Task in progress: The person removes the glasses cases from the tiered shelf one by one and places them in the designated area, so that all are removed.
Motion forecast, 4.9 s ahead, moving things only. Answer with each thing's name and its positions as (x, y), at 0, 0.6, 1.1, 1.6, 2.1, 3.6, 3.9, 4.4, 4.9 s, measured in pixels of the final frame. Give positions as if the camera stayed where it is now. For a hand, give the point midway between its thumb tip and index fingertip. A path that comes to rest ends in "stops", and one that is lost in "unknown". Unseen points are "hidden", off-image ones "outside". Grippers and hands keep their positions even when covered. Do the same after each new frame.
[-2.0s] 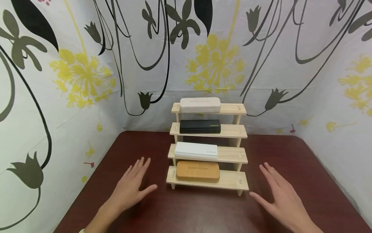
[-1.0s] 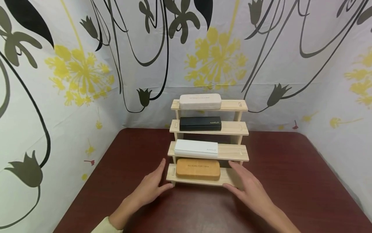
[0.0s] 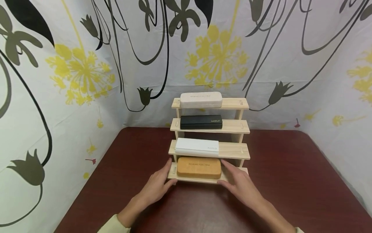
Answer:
tan glasses case: (199, 168) (199, 168) (199, 168) (199, 167) (202, 168) (223, 177) (232, 179) (245, 180) (262, 178)
right hand: (223, 170) (221, 168) (220, 167) (219, 166) (221, 169) (242, 176) (252, 178) (267, 180) (285, 178)

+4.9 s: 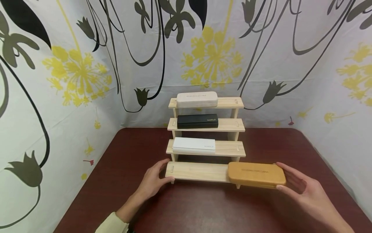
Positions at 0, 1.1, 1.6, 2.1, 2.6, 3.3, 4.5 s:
tan glasses case: (257, 175) (267, 171) (267, 166) (266, 160) (264, 160) (263, 156) (261, 150)
right hand: (279, 174) (290, 169) (289, 165) (287, 160) (283, 159) (280, 155) (279, 150)

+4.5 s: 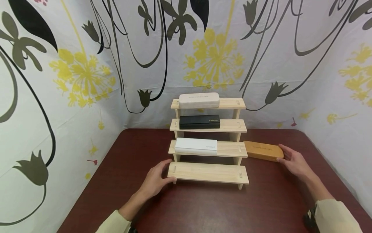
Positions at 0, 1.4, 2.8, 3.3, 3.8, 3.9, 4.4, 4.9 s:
tan glasses case: (263, 151) (263, 143) stops
left hand: (177, 169) (177, 169) (177, 168) (176, 168) (174, 159) (174, 158) (173, 151) (176, 148)
right hand: (281, 151) (281, 144) (285, 144) (286, 140) (275, 135) (272, 135) (255, 138) (240, 144)

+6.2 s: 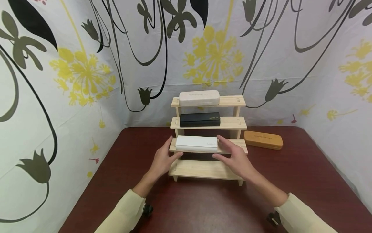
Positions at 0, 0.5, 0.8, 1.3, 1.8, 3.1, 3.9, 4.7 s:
white angular glasses case: (196, 144) (196, 144) (197, 144) (197, 144) (197, 144) (207, 145) (212, 147) (228, 146)
right hand: (218, 145) (217, 143) (217, 143) (216, 143) (216, 144) (227, 145) (232, 146) (250, 146)

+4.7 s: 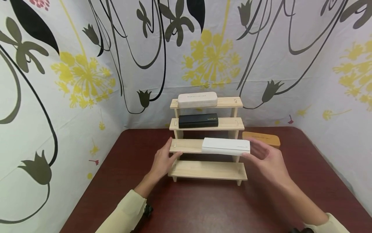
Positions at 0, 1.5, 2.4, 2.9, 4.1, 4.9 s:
white angular glasses case: (226, 146) (260, 151) (268, 152) (273, 152) (270, 159) (267, 157)
right hand: (247, 146) (285, 152) (294, 154) (299, 155) (292, 160) (288, 157)

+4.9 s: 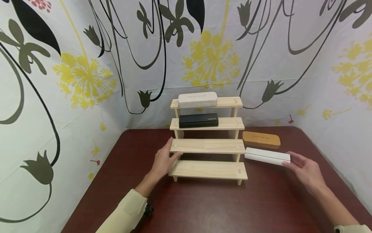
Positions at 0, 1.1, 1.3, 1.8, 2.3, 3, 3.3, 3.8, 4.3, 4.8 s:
white angular glasses case: (267, 157) (265, 152) (265, 152) stops

